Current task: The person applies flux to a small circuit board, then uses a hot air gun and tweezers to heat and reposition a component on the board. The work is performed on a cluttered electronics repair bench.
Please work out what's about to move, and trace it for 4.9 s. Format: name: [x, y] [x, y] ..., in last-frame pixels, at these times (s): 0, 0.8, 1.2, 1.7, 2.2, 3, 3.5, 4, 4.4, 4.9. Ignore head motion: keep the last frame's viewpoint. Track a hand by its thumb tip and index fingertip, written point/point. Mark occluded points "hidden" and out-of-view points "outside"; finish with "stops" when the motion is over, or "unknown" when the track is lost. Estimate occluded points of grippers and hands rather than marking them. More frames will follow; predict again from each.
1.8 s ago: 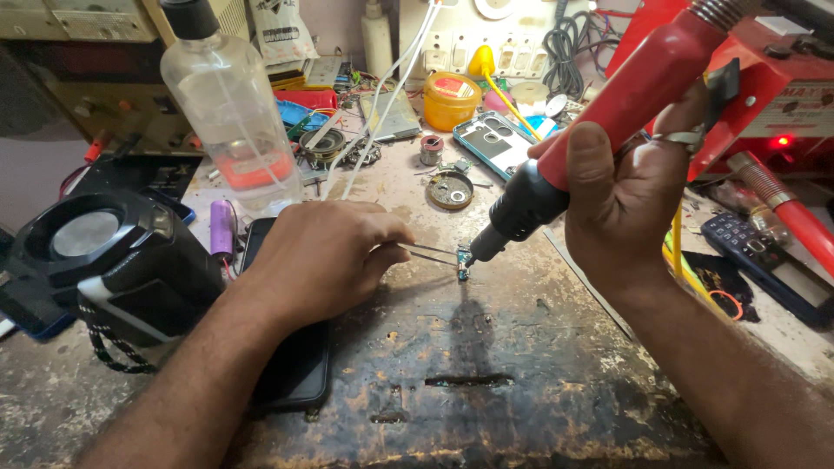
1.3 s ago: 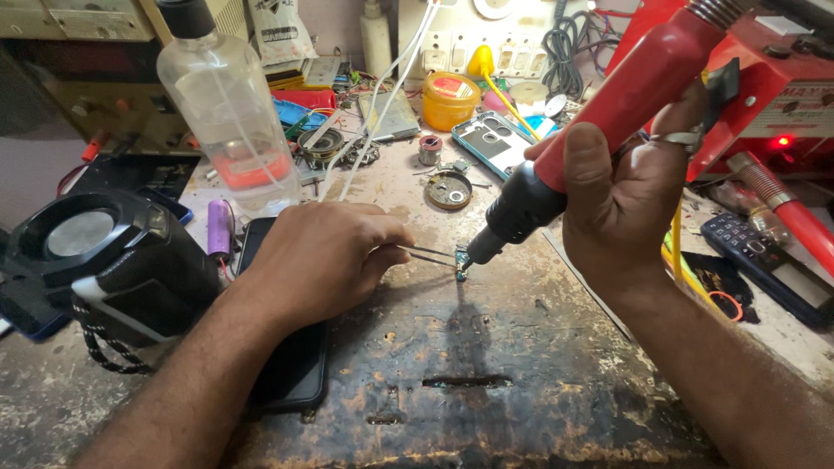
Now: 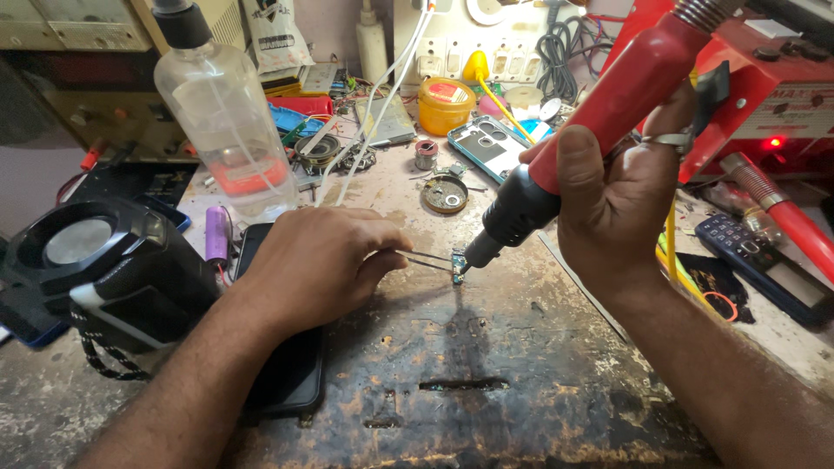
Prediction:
metal tweezers: [417, 258] [407, 218] [409, 200] [383, 181] [419, 236] [412, 248] stops
left hand: [398, 264]/[403, 254] [390, 230]/[391, 212] [386, 219]/[388, 195] [378, 205]/[381, 192] [398, 247]/[404, 229] [393, 257]/[392, 239] [400, 265]/[399, 247] stops
right hand: [572, 141]/[656, 70] [571, 143]/[657, 70] [573, 143]/[653, 69] [574, 141]/[663, 66] [573, 140]/[656, 66] [572, 151]/[669, 83] [585, 128]/[636, 79] [575, 133]/[632, 80] [573, 139]/[634, 82] [576, 137]/[645, 74]

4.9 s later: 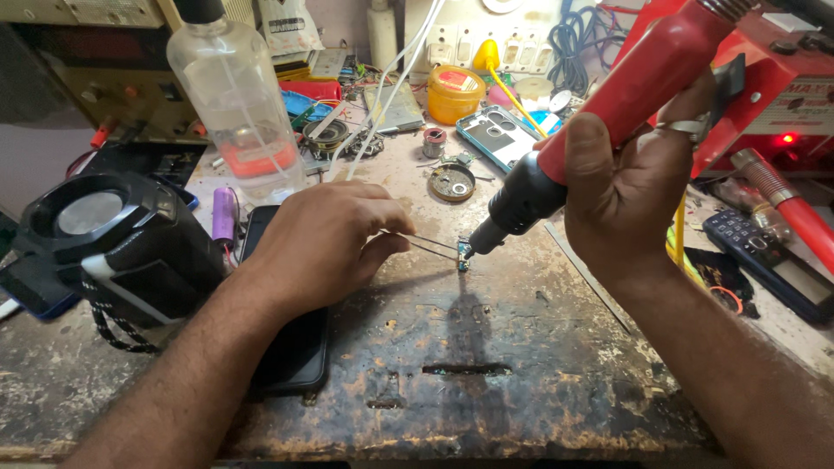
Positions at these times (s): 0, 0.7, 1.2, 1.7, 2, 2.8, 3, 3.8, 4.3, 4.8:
right hand: [586, 127]/[658, 66] [581, 129]/[662, 67] [585, 129]/[659, 70] [584, 126]/[665, 63] [585, 127]/[664, 63] [581, 129]/[660, 65] [576, 130]/[653, 67] [583, 126]/[659, 65] [577, 131]/[639, 77] [575, 130]/[640, 74]

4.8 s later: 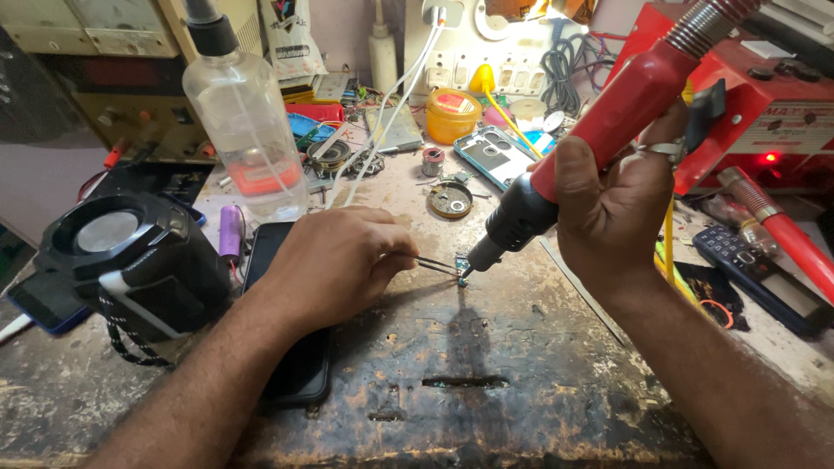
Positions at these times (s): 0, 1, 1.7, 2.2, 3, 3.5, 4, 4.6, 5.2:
metal tweezers: [424, 262] [422, 261] [424, 261] [423, 262] [424, 262] [424, 263] [423, 261] [423, 265] [431, 286]
small blue circuit board: [463, 271] [463, 271] [463, 271] [463, 271] [463, 271] [463, 271] [463, 271] [463, 271] [468, 304]
left hand: [407, 266]/[404, 263] [409, 265]/[405, 264] [404, 269]/[403, 265] [403, 268]/[402, 265] [406, 268]/[401, 268] [404, 268]/[403, 267] [407, 266]/[403, 262] [409, 270]/[404, 263] [405, 289]/[414, 278]
right hand: [568, 150]/[629, 97] [572, 148]/[637, 90] [567, 144]/[622, 100] [567, 147]/[624, 102] [565, 150]/[613, 109] [568, 143]/[620, 103] [564, 148]/[612, 106] [565, 148]/[614, 103] [572, 146]/[618, 97]

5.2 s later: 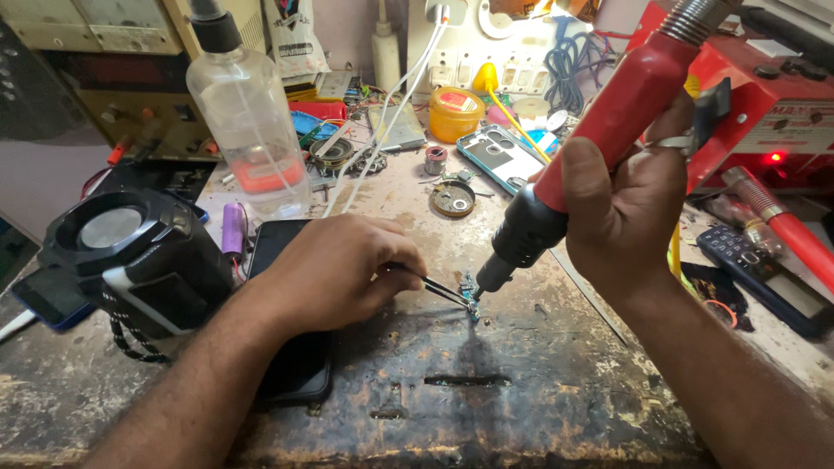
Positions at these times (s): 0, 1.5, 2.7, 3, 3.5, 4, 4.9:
red hot air gun: [586, 154] [579, 155] [608, 177] [610, 182] [614, 185] [603, 180] [599, 178]
metal tweezers: [433, 285] [430, 299] [426, 324] [429, 332] [429, 333] [429, 329] [429, 320]
left hand: [407, 287]/[416, 277] [412, 307]/[409, 289] [412, 346]/[404, 314] [413, 348]/[406, 323] [408, 350]/[405, 326] [412, 346]/[406, 321] [415, 341]/[409, 314]
right hand: [576, 145]/[622, 95] [572, 148]/[611, 98] [607, 173]/[644, 127] [618, 182]/[668, 112] [607, 197]/[650, 125] [605, 187]/[618, 152] [600, 190]/[637, 117]

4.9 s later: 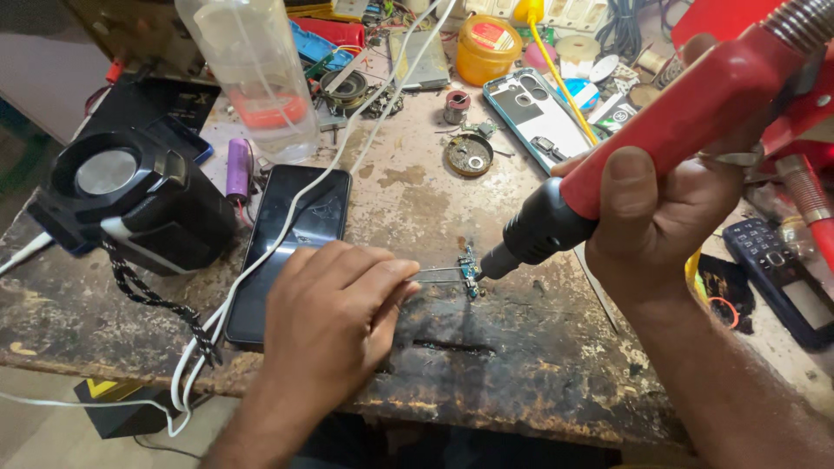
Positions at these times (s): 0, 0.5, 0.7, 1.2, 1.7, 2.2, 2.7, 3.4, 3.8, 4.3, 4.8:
red hot air gun: [629, 152] [621, 157] [626, 155] [628, 154] [632, 153] [626, 154] [625, 152] [616, 152] stops
left hand: [412, 292]/[409, 268] [405, 306]/[407, 280] [411, 306]/[409, 283] [409, 307]/[411, 284] [400, 305]/[412, 275] [395, 319]/[412, 279] [400, 312]/[412, 279] [402, 310]/[411, 280] [393, 297]/[401, 270] [399, 291]/[408, 269] [397, 281]/[401, 257]
right hand: [625, 169]/[691, 83] [617, 173]/[686, 88] [622, 175]/[686, 92] [621, 168]/[682, 84] [626, 167]/[691, 95] [620, 171]/[658, 112] [618, 168]/[655, 113] [614, 171]/[670, 102] [612, 174]/[675, 101] [610, 168]/[688, 86] [616, 164]/[690, 84]

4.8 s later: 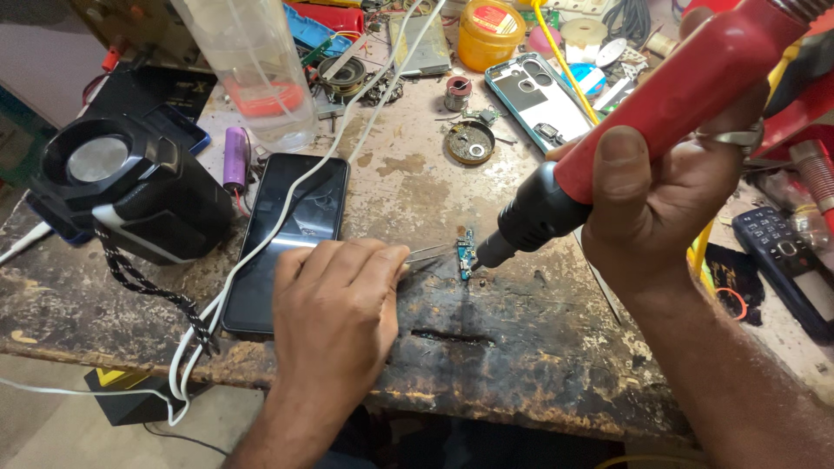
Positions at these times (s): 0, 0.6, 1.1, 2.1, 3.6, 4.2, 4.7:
right hand: [621, 151]/[700, 67] [625, 151]/[700, 78] [616, 144]/[685, 77] [613, 143]/[694, 66] [605, 145]/[637, 95] [608, 148]/[694, 63] [606, 146]/[700, 60]

